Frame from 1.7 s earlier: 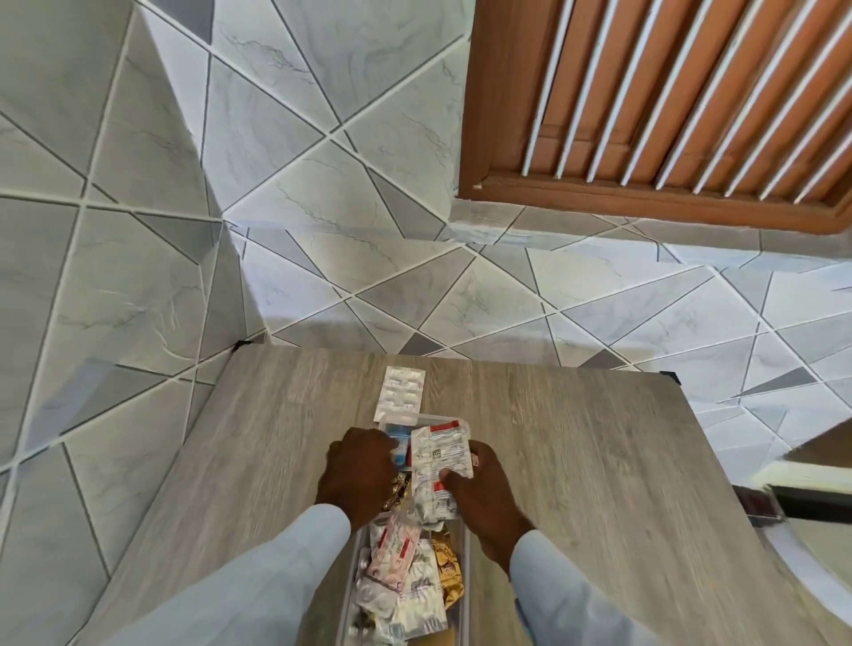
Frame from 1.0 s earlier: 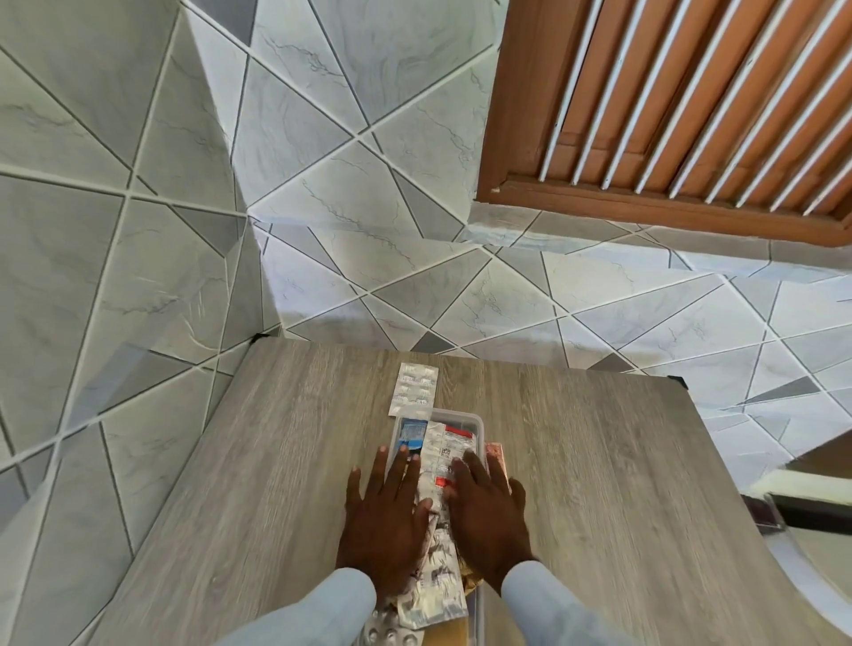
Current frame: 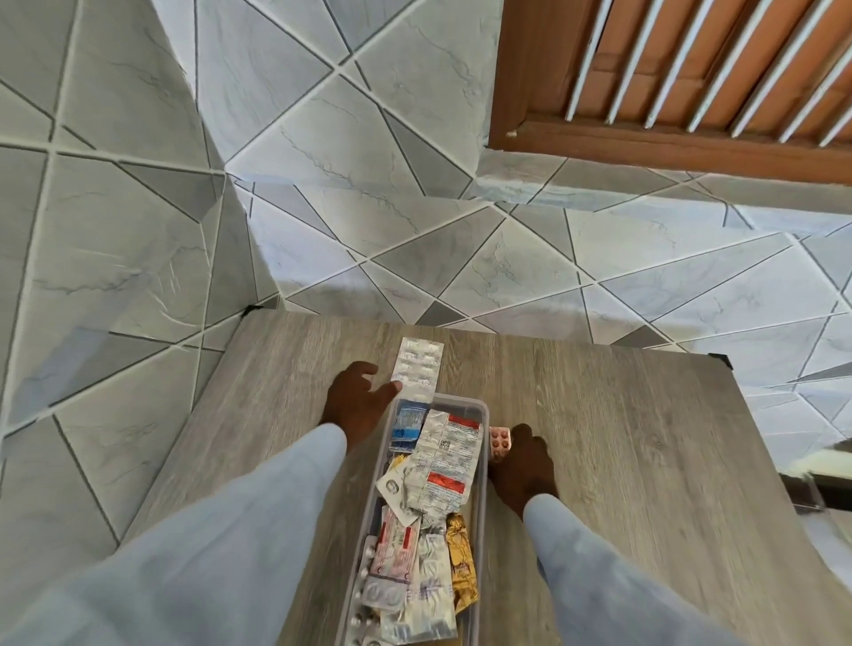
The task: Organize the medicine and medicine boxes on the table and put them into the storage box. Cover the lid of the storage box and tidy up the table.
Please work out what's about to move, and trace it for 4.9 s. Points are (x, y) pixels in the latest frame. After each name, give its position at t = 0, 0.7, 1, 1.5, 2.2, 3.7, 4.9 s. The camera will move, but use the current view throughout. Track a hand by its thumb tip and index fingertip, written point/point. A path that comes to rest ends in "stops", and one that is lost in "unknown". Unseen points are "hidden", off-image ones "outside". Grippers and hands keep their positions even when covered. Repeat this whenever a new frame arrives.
white pill blister pack: (417, 368) (416, 357) (375, 355) (403, 570) (407, 573) (488, 578) hidden
pink pill blister pack: (499, 444) (494, 431) (507, 441) (457, 579) (455, 570) (550, 595) hidden
clear plastic storage box: (419, 526) (419, 526) (419, 526) (419, 526) (419, 526) (514, 545) (409, 527)
dark gray box lid: hidden hidden hidden hidden hidden (361, 499) (391, 513)
left hand: (401, 381)/(378, 368) (418, 381)/(392, 363) (381, 377)/(371, 357) (400, 639)/(396, 541) (410, 627)/(388, 565) (306, 493)/(312, 525) (352, 641)/(371, 594)
right hand: (482, 464)/(505, 443) (492, 429)/(497, 445) (508, 434)/(502, 445) (468, 575)/(454, 586) (474, 576)/(473, 556) (566, 613)/(556, 605) (550, 506)/(545, 505)

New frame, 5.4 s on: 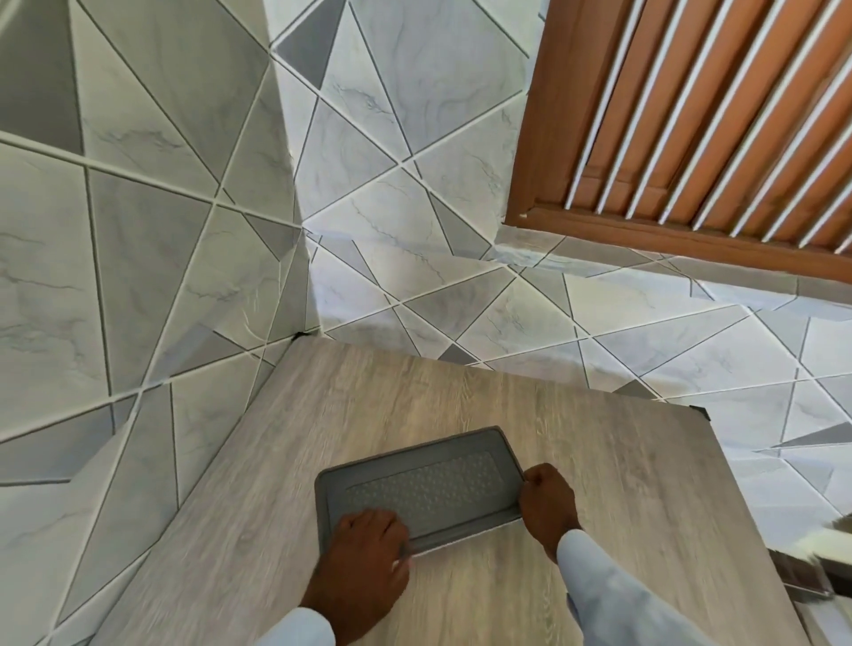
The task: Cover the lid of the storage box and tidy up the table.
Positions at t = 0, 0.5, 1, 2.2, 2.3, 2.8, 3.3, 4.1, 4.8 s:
clear plastic storage box: (423, 507) (440, 529) hidden hidden hidden hidden hidden hidden (452, 515)
dark gray box lid: (419, 491) (442, 510) (444, 506) (445, 509) (445, 509) (442, 506) (447, 508) (444, 508) (455, 498)
left hand: (405, 565)/(406, 549) (345, 479)/(341, 455) (453, 502)/(435, 456) (479, 509)/(469, 470) (465, 512)/(450, 469) (398, 486)/(384, 444) (462, 518)/(450, 468) (487, 518)/(485, 471) (362, 465)/(367, 483)
right hand: (533, 488)/(525, 481) (527, 510)/(539, 479) (477, 496)/(499, 458) (489, 494)/(528, 462) (488, 494)/(527, 465) (495, 485)/(529, 452) (489, 505)/(506, 476) (509, 493)/(537, 464) (560, 497)/(551, 518)

